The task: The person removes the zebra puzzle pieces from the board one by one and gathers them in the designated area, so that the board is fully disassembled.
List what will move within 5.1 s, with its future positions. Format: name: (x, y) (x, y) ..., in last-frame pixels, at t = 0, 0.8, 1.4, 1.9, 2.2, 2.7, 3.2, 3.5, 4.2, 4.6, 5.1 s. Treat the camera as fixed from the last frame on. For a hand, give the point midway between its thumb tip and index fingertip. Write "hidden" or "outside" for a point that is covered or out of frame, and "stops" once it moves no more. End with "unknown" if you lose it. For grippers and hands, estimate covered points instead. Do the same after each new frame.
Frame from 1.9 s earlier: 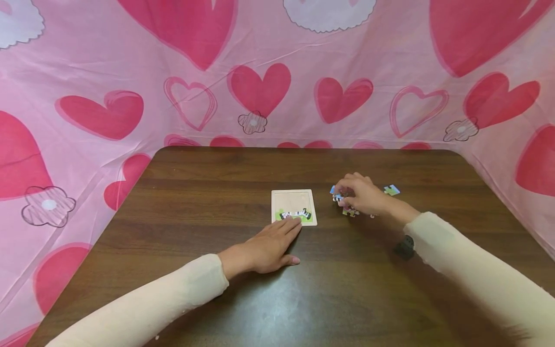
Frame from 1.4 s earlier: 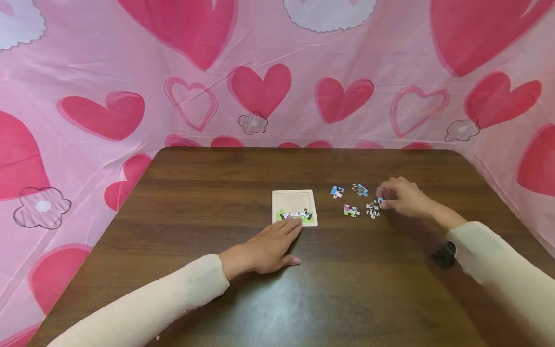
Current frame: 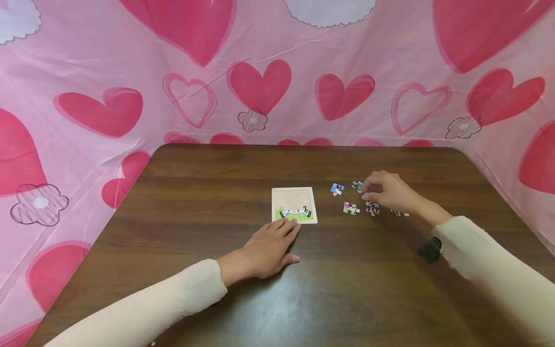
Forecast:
green corner puzzle piece with zebra leg: (282, 213) (282, 213) (282, 213) (282, 213) (281, 213) (281, 213) (281, 213) (281, 213) (283, 207) (299, 201) (328, 206)
right hand: (365, 196) (318, 197) (286, 203) (276, 212) (277, 213) (280, 215) (279, 214) (283, 214) (285, 205) (301, 199) (331, 204)

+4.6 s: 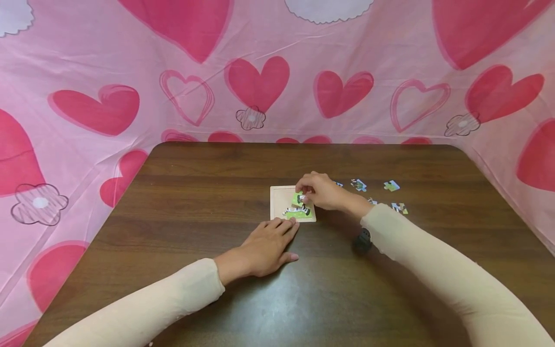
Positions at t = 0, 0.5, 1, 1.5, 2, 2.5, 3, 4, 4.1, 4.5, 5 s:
green corner puzzle piece with zebra leg: (297, 200) (327, 204) (350, 219) (352, 224) stops
right hand: (300, 197) (329, 202) (352, 217) (355, 224) (334, 207) (302, 205) (287, 212) (288, 216) (288, 216) (290, 215) (293, 214)

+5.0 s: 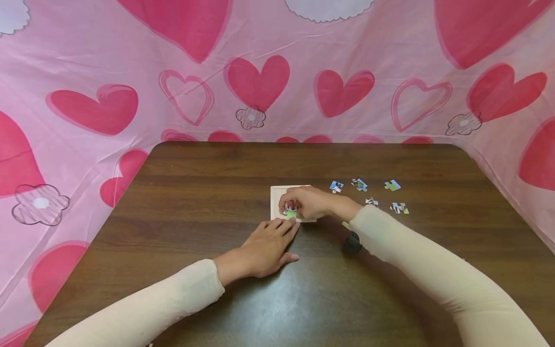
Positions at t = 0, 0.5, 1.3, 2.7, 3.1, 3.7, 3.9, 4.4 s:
green and white zebra edge puzzle piece: (291, 213) (293, 212) (298, 212) (378, 215) (375, 221) (377, 225) (377, 225) hidden
right hand: (292, 214) (293, 214) (297, 217) (377, 217) (372, 221) (326, 202) (309, 205) (303, 217)

